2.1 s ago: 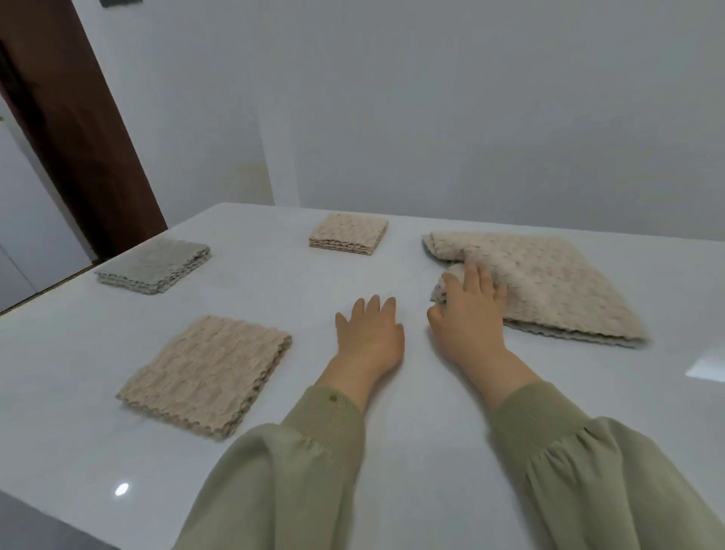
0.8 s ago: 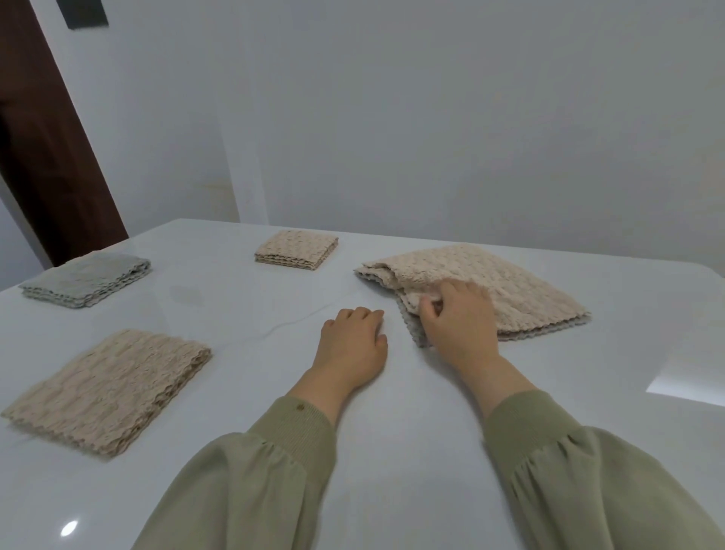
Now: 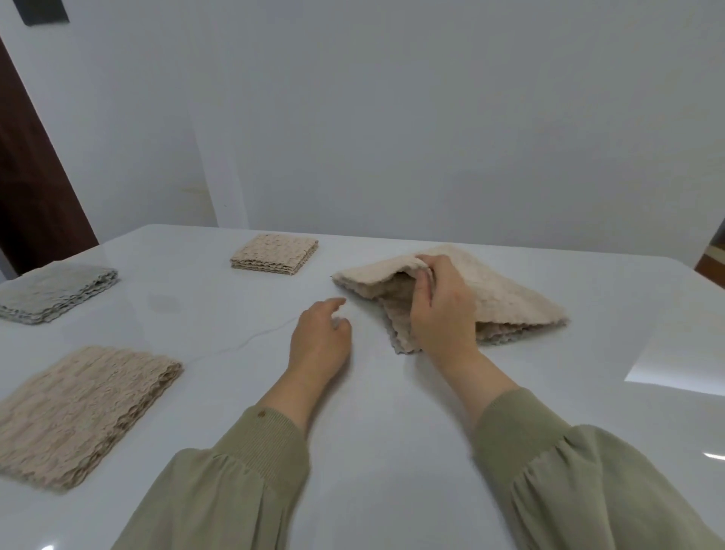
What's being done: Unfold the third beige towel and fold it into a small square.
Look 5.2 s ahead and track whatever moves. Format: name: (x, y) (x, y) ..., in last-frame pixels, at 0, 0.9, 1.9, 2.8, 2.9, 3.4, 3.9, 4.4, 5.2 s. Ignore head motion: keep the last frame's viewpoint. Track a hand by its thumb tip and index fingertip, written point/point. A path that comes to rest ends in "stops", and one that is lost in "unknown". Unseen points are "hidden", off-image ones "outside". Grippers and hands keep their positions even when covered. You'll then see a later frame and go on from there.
beige textured towel: (453, 281) (330, 360) (338, 319) (383, 322) (380, 321) (371, 315) (377, 311) (396, 337) (392, 368)
pile of beige and gray towels: (481, 324) (481, 324) (530, 290) (556, 296) stops
left hand: (337, 314)/(339, 292) (270, 291)/(269, 264) (383, 317)/(355, 291) (376, 362)/(365, 320) (383, 378)/(371, 336) (356, 347)/(354, 337) (334, 332)/(331, 343) (328, 300)/(355, 334) (338, 316)/(344, 309)
right hand: (424, 267)/(416, 266) (368, 314)/(347, 290) (449, 289)/(454, 269) (385, 337)/(392, 308) (398, 335)/(395, 308) (412, 338)/(407, 318) (431, 322)/(436, 338) (393, 368)/(403, 326) (363, 336)/(373, 303)

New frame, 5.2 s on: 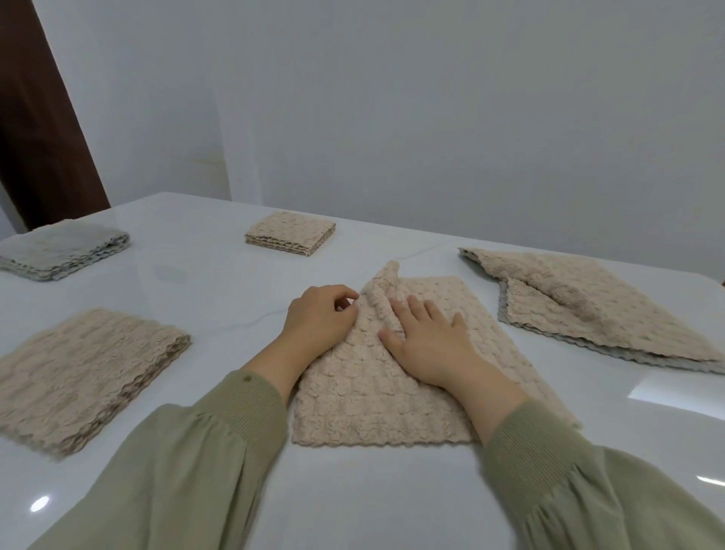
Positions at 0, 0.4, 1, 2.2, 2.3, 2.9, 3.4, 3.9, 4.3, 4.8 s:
beige textured towel: (408, 363) (407, 363) (408, 366) (395, 356) (393, 354) (399, 368) (396, 370) (399, 369) (404, 365) (401, 306)
left hand: (356, 303)/(362, 296) (377, 310)/(391, 300) (388, 310)/(378, 328) (380, 335)/(371, 301) (373, 338)/(367, 301) (327, 290)/(313, 320) (317, 284)/(310, 281) (316, 288)/(324, 265) (303, 269)/(314, 264) (307, 252)/(309, 226)
right hand: (380, 327)/(393, 293) (408, 316)/(417, 292) (403, 330)/(405, 294) (396, 338)/(414, 302) (400, 340)/(417, 303) (424, 335)/(434, 309) (459, 298)/(457, 283) (478, 299)/(471, 303) (474, 286)/(489, 301) (484, 247)/(469, 232)

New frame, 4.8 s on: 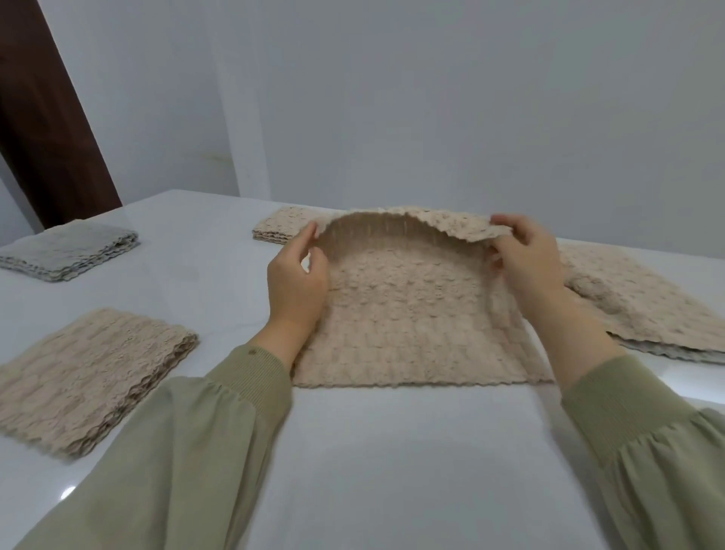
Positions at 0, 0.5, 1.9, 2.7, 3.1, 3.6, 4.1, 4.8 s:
beige textured towel: (413, 301) (413, 328) (417, 318) (417, 320) (418, 320) (416, 319) (412, 321) (424, 320)
left hand: (314, 247)/(315, 220) (312, 288)/(321, 273) (321, 321)/(333, 316) (321, 336)/(328, 335) (313, 332)/(323, 333) (343, 313)/(339, 310) (413, 327)/(394, 294) (415, 280)/(412, 262)
right hand: (501, 237)/(484, 221) (523, 291)/(504, 285) (534, 317)/(517, 312) (527, 332)/(520, 340) (530, 327)/(524, 338) (524, 329)/(522, 333) (484, 311)/(477, 309) (448, 296)/(445, 271)

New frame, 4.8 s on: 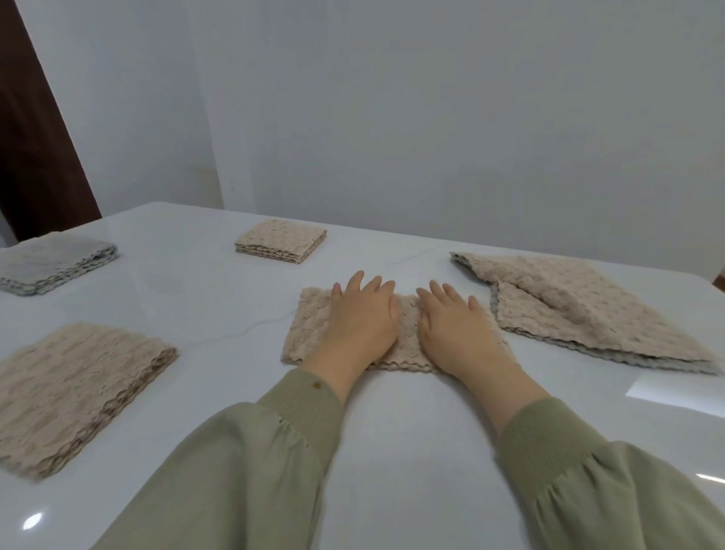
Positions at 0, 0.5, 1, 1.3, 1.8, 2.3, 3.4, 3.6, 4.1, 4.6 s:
beige textured towel: (402, 331) (399, 332) (385, 334) (378, 352) (389, 376) (403, 375) (404, 381) (404, 381) (403, 382) (403, 376)
left hand: (392, 292)/(391, 275) (364, 309)/(350, 285) (342, 313)/(326, 305) (339, 315)/(309, 340) (325, 318)/(341, 314) (373, 328)/(375, 305) (356, 289)/(355, 286) (356, 292)/(357, 275) (373, 288)/(377, 286) (369, 267)/(375, 260)
right hand: (425, 307)/(422, 283) (441, 316)/(444, 294) (419, 321)/(427, 302) (433, 339)/(448, 347) (417, 356)/(420, 325) (447, 313)/(451, 285) (428, 296)/(433, 291) (442, 301)/(431, 291) (426, 297)/(425, 280) (432, 270)/(431, 277)

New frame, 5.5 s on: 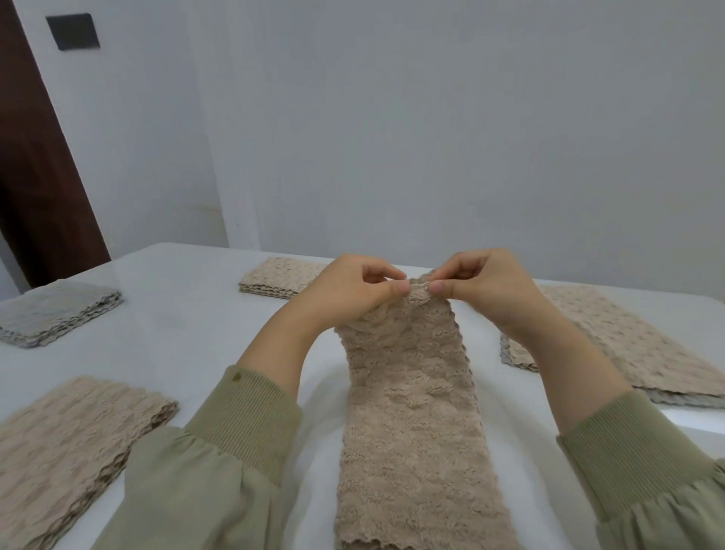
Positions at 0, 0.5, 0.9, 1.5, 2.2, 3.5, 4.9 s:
beige textured towel: (411, 414) (412, 408) (416, 407) (427, 400) (434, 384) (419, 352) (405, 370)
left hand: (413, 279)/(413, 276) (413, 277)/(414, 291) (420, 276)/(423, 279) (395, 305)/(400, 292) (386, 287)/(390, 283) (382, 230)/(384, 188) (360, 312)/(369, 315)
right hand: (426, 290)/(429, 286) (426, 285)/(435, 283) (433, 281)/(444, 279) (446, 270)/(456, 264) (459, 249)/(466, 246) (462, 223)/(474, 222) (450, 308)/(434, 325)

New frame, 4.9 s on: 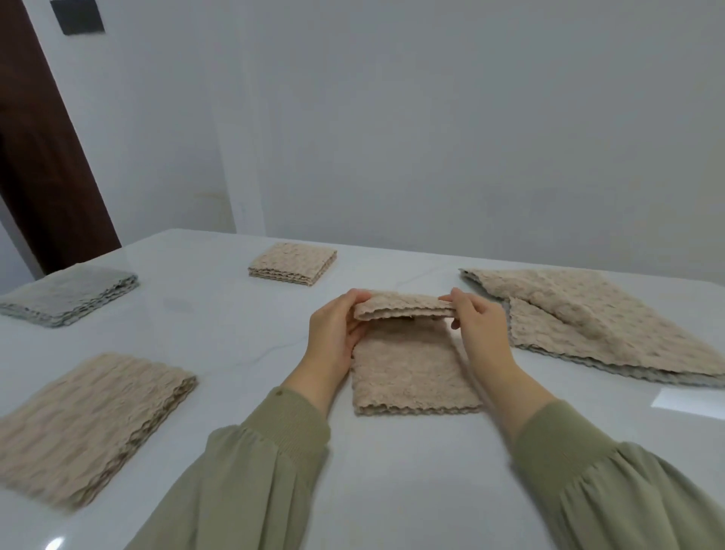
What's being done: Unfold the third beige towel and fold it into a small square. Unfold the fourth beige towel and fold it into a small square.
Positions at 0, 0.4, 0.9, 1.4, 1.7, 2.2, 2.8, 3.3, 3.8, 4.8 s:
beige textured towel: (410, 349) (408, 355) (407, 364) (408, 363) (398, 366) (405, 366) (408, 365) (410, 368) (412, 364) (478, 318)
pile of beige and gray towels: (590, 321) (590, 321) (590, 321) (590, 321) (590, 321) (590, 321) (590, 321) (590, 321) (590, 321) (692, 349)
left hand: (367, 294)/(376, 296) (366, 350)/(369, 335) (360, 364)/(374, 357) (373, 377)/(378, 379) (370, 373)/(380, 378) (372, 313)/(363, 309) (362, 316)/(365, 294) (391, 357)/(388, 326) (422, 397)/(409, 339) (486, 341)/(467, 308)
right hand: (454, 291)/(439, 307) (455, 346)/(453, 339) (463, 382)/(457, 379) (467, 384)/(457, 386) (411, 330)/(409, 302) (386, 356)/(395, 317) (453, 319)/(448, 307) (428, 349)/(429, 325) (437, 343)/(437, 317) (573, 312)/(585, 297)

